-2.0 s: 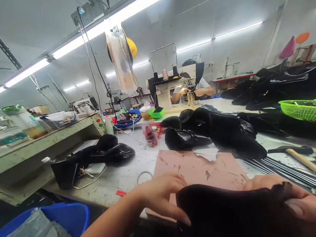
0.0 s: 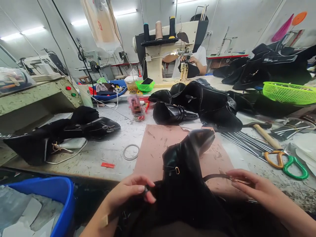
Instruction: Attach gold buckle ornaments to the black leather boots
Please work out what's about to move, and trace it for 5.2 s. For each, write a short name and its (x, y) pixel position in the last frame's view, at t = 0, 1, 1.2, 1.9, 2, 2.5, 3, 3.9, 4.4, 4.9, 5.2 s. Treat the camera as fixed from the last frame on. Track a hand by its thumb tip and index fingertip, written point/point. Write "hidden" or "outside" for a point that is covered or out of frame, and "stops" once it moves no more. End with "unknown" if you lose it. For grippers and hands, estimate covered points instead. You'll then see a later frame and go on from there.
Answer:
black leather boot with gold buckle: (184, 188) (193, 167) (194, 167) (194, 164) (194, 163) (196, 167) (194, 164) (193, 165) stops
left hand: (145, 186)/(153, 183) (183, 187)/(183, 188) (178, 185)/(177, 187) (196, 197)/(193, 177) (196, 193)/(195, 181) (192, 188)/(188, 182) (183, 184)/(188, 187) (182, 190)/(183, 190) (181, 193)/(183, 202) (189, 196)/(188, 197) (190, 204)/(192, 207)

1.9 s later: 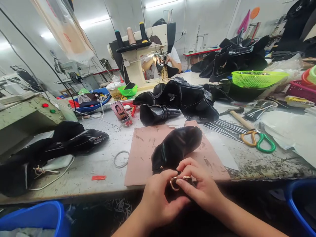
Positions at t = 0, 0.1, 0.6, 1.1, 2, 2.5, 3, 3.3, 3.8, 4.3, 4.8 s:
left hand: (181, 192)/(175, 174) (180, 188)/(178, 177) (178, 184)/(173, 180) (168, 183)/(173, 185) (169, 189)/(169, 188) (167, 192)/(170, 201) (173, 193)/(173, 194) (177, 200)/(180, 203) (170, 193)/(173, 196) (169, 185)/(170, 193) (168, 180)/(168, 190)
right hand: (178, 179)/(180, 184) (182, 174)/(186, 182) (201, 201)/(203, 195) (177, 185)/(164, 181) (174, 176)/(168, 173) (171, 182)/(178, 191) (168, 180)/(178, 189) (170, 180)/(177, 188) (173, 181)/(169, 181) (174, 180)/(166, 179) (175, 179)/(167, 177)

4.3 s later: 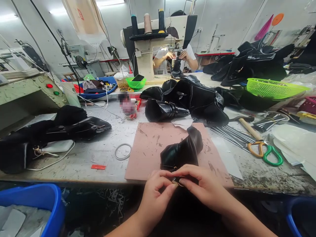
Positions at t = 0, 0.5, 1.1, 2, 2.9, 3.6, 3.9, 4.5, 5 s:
left hand: (173, 184)/(174, 192) (174, 179)/(172, 189) (173, 180)/(173, 179) (176, 184)/(177, 182) (183, 185)/(180, 182) (172, 181)/(174, 170) (175, 180)/(176, 173) (174, 181)/(178, 176) (172, 182)/(177, 169)
right hand: (180, 180)/(171, 178) (181, 179)/(172, 176) (180, 177)/(172, 174) (181, 173)/(180, 181) (177, 172)/(180, 174) (182, 174)/(178, 181) (179, 169)/(179, 171) (183, 170)/(177, 170) (185, 169)/(178, 168)

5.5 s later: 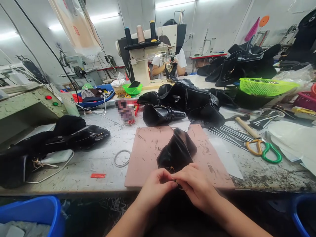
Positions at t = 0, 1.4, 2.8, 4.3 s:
left hand: (179, 184)/(172, 182) (177, 185)/(177, 195) (179, 184)/(177, 187) (176, 188)/(175, 181)
right hand: (181, 178)/(172, 179) (182, 171)/(177, 170) (179, 169)/(174, 163) (184, 178)/(175, 174)

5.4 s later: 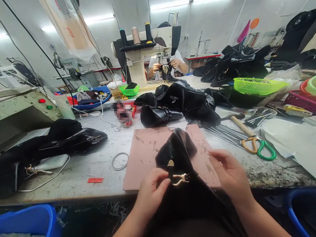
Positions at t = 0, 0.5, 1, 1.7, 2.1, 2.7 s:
black leather boot with gold buckle: (181, 178) (170, 165) (156, 158) (147, 160) (151, 145) (153, 152)
left hand: (166, 176)/(167, 174) (154, 146)/(150, 142) (172, 171)/(171, 161) unknown
right hand: (210, 157)/(208, 154) (212, 168)/(209, 164) (179, 171)/(168, 153) (173, 157)/(158, 147) (176, 153)/(163, 137) (171, 127)/(173, 125)

